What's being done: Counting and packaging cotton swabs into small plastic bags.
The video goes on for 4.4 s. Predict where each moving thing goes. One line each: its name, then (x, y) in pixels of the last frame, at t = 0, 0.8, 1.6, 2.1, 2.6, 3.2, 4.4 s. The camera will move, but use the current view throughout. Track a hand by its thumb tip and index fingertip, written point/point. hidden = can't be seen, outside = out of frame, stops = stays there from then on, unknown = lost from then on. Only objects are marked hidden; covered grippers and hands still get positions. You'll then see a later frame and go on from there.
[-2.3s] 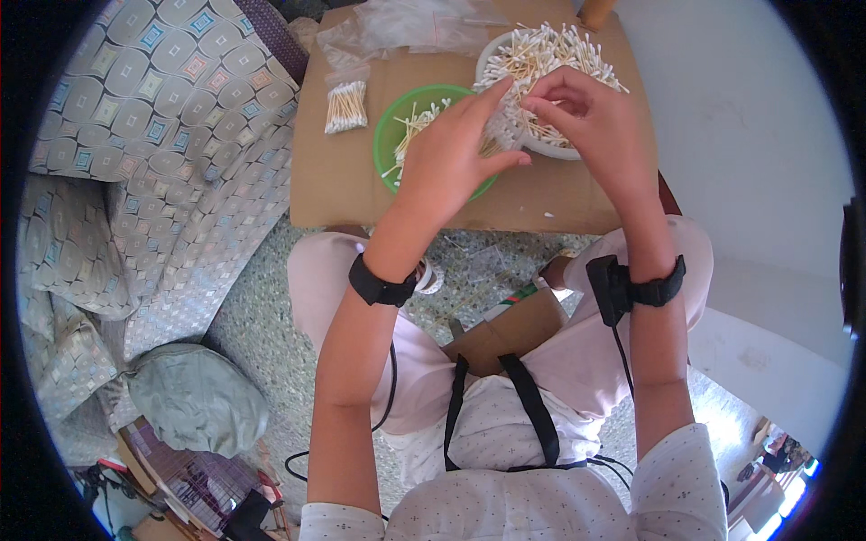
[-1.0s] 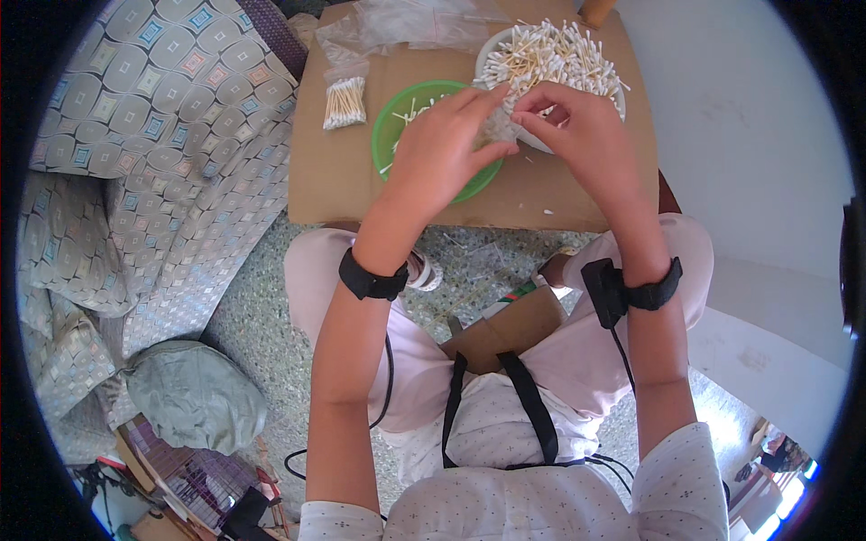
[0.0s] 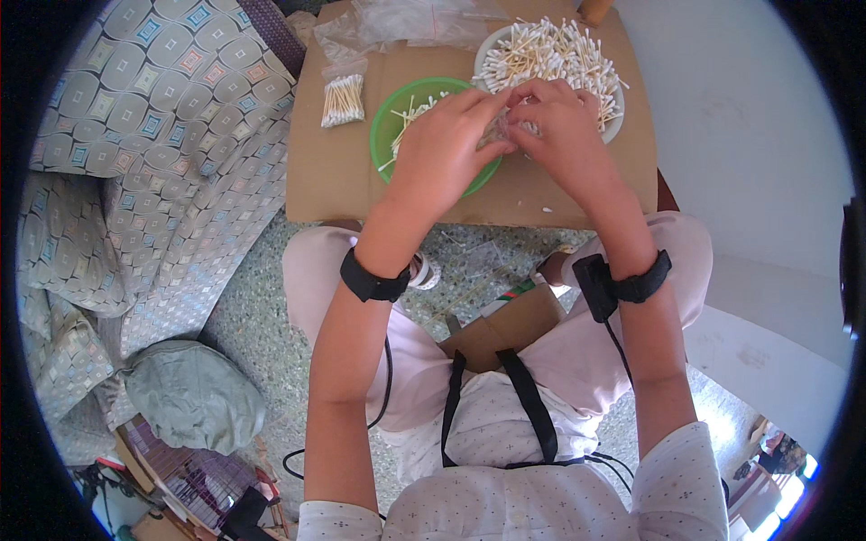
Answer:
wooden cotton swab: hidden hidden hidden hidden hidden (557, 56) (513, 72)
left hand: (509, 149)/(507, 94) (501, 115)/(497, 82) (498, 119)/(497, 100) (503, 117)/(499, 101) (501, 112)/(495, 98) (509, 117)/(500, 93) (475, 82)/(477, 76)
right hand: (511, 129)/(511, 123) (541, 123)/(537, 68) (549, 101)/(541, 79) (567, 66)/(561, 52) (566, 64)/(565, 45) (556, 61)/(563, 52) (523, 79)/(521, 62)

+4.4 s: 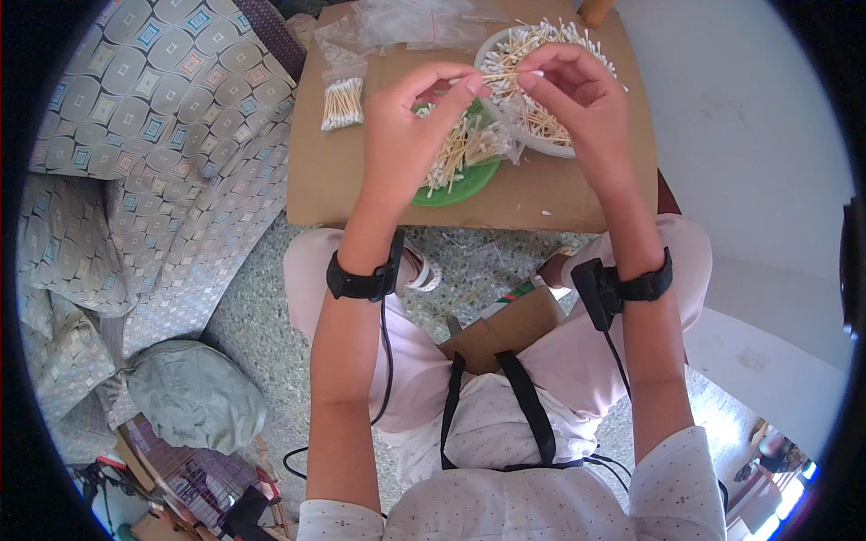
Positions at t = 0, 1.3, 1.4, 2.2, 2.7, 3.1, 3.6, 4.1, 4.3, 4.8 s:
small clear plastic bag of cotton swabs: (492, 139) (495, 125) (495, 126) (492, 95) (511, 90) (509, 95) (549, 69) (545, 67) (540, 67) (546, 62)
left hand: (473, 84)/(476, 78) (506, 147)/(499, 93) (506, 146)/(499, 93) (492, 97)/(472, 46) (477, 86)/(474, 62) (489, 97)/(477, 68) (508, 111)/(500, 83) (502, 104)/(495, 92) (492, 97)/(483, 91) (497, 98)/(486, 100)
right hand: (522, 82)/(520, 64) (514, 108)/(518, 100) (513, 109)/(518, 102) (483, 115)/(497, 64) (479, 116)/(479, 99) (483, 119)/(468, 108) (535, 70)/(509, 63) (527, 72)/(497, 68) (514, 76)/(494, 70) (516, 81)/(502, 68)

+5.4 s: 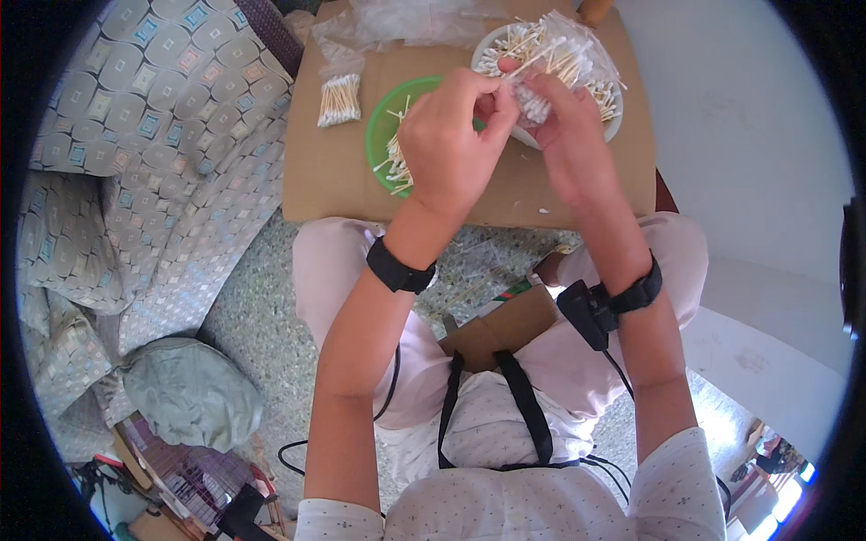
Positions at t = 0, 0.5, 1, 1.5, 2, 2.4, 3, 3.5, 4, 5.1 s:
small clear plastic bag of cotton swabs: (558, 65) (570, 70) (505, 97) (501, 91) (477, 95) (478, 114) (487, 115) (489, 118) (491, 135) (491, 135)
left hand: (509, 94)/(498, 97) (499, 92)/(505, 76) (467, 94)/(490, 66) (478, 94)/(481, 61) (455, 89)/(456, 54) (470, 105)/(475, 69) (493, 117)/(484, 80) (483, 110)/(487, 86) (432, 61)/(471, 63) (490, 101)/(486, 88)
right hand: (531, 71)/(510, 60) (550, 64)/(529, 50) (478, 115)/(465, 104) (477, 118)/(465, 109) (486, 119)/(485, 78) (501, 107)/(499, 97) (508, 108)/(506, 103) (523, 101)/(525, 95) (546, 109)/(550, 90) (520, 85)/(513, 78)

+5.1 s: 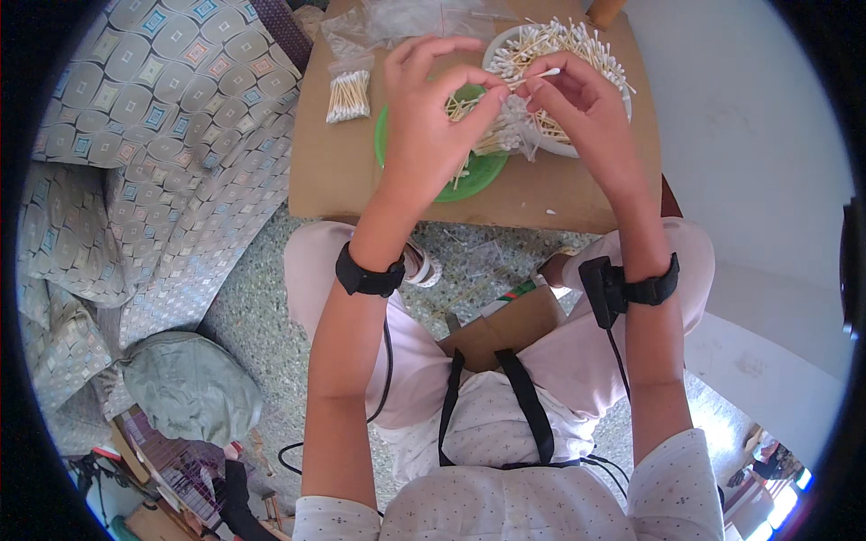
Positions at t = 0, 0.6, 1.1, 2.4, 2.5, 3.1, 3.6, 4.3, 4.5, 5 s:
small clear plastic bag of cotton swabs: (503, 134) (503, 134) (503, 134) (515, 127) (515, 128) (504, 152) stops
wooden cotton swab: hidden hidden hidden hidden hidden hidden hidden (510, 76) (499, 76) (469, 76)
left hand: (500, 100)/(496, 87) (494, 91)/(494, 77) (510, 106)/(497, 67) (514, 144)/(511, 92) (513, 144)/(511, 91) (504, 114)/(508, 68) (484, 94)/(490, 72) (517, 115)/(509, 104) (511, 103)/(498, 94) (492, 84)/(484, 72)
right hand: (530, 85)/(523, 78) (537, 81)/(527, 67) (558, 67)/(546, 49) (524, 130)/(522, 117) (524, 129)/(522, 117) (561, 102)/(562, 82) (569, 78)/(567, 66) (519, 88)/(513, 65) (527, 80)/(522, 64) (528, 83)/(525, 65)

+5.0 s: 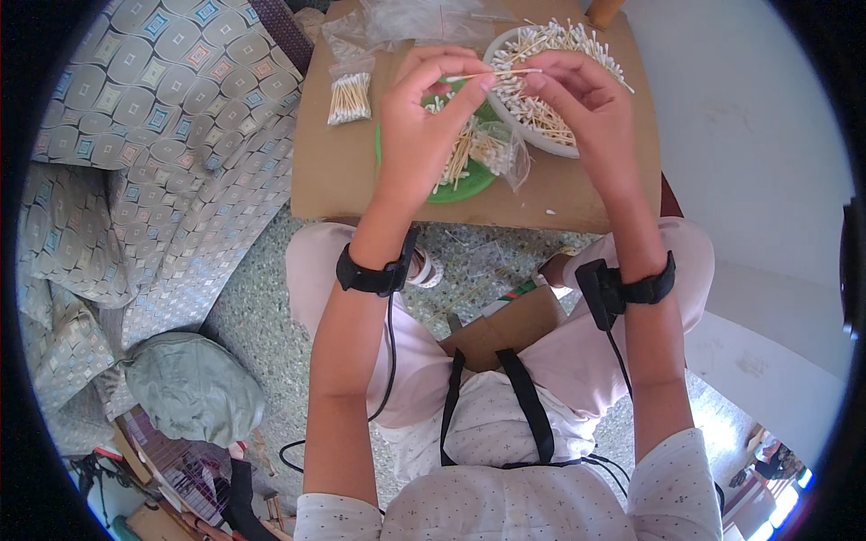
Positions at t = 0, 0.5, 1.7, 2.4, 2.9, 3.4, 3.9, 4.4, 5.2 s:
small clear plastic bag of cotton swabs: (498, 151) (505, 159) (497, 133) (503, 134) (496, 143) stops
wooden cotton swab: (514, 72) (545, 57) hidden hidden hidden hidden hidden hidden hidden
left hand: (491, 85)/(483, 73) (506, 188)/(529, 124) (505, 135)/(486, 106) (498, 131)/(493, 106) (475, 94)/(475, 82) (477, 96)/(479, 84) (478, 99)/(478, 87) (480, 98)/(480, 86) (515, 111)/(505, 87)
right hand: (526, 84)/(523, 66) (552, 67)/(549, 50) (517, 112)/(519, 102) (526, 122)/(521, 110) (556, 114)/(553, 101) (551, 113)/(550, 78) (549, 115)/(554, 86) (563, 95)/(565, 83) (542, 77)/(543, 63)

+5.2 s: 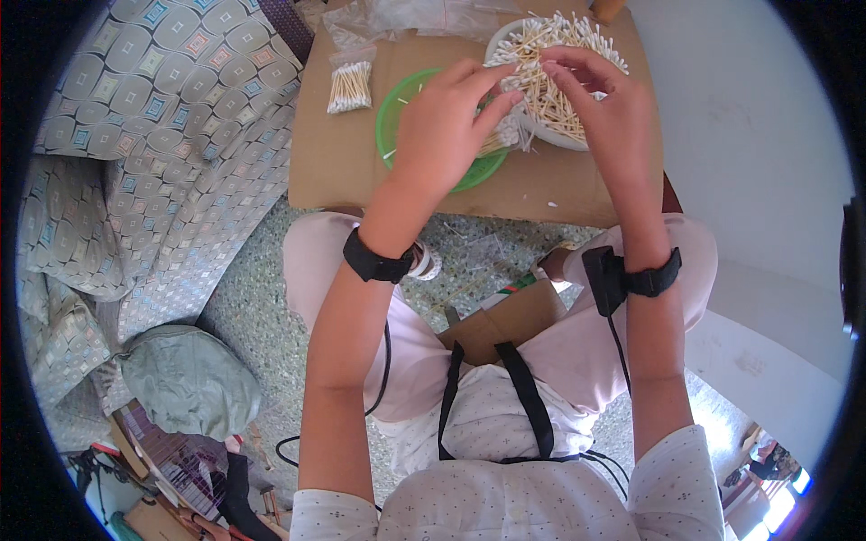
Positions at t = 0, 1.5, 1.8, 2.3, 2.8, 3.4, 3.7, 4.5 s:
wooden cotton swab: (530, 64) (530, 67) (532, 68) (564, 60) (528, 94) hidden hidden hidden
left hand: (519, 102)/(509, 78) (503, 84)/(501, 81) (506, 87)/(496, 81) (523, 127)/(513, 64) (518, 146)/(522, 60) (515, 143)/(524, 70) (515, 143)/(527, 69) (488, 114)/(518, 102)
right hand: (547, 69)/(549, 55) (547, 65)/(542, 46) (544, 67)/(536, 45) (560, 66)/(563, 52) (534, 94)/(537, 82) (518, 115)/(518, 106) (519, 116)/(515, 105) (557, 99)/(559, 80)

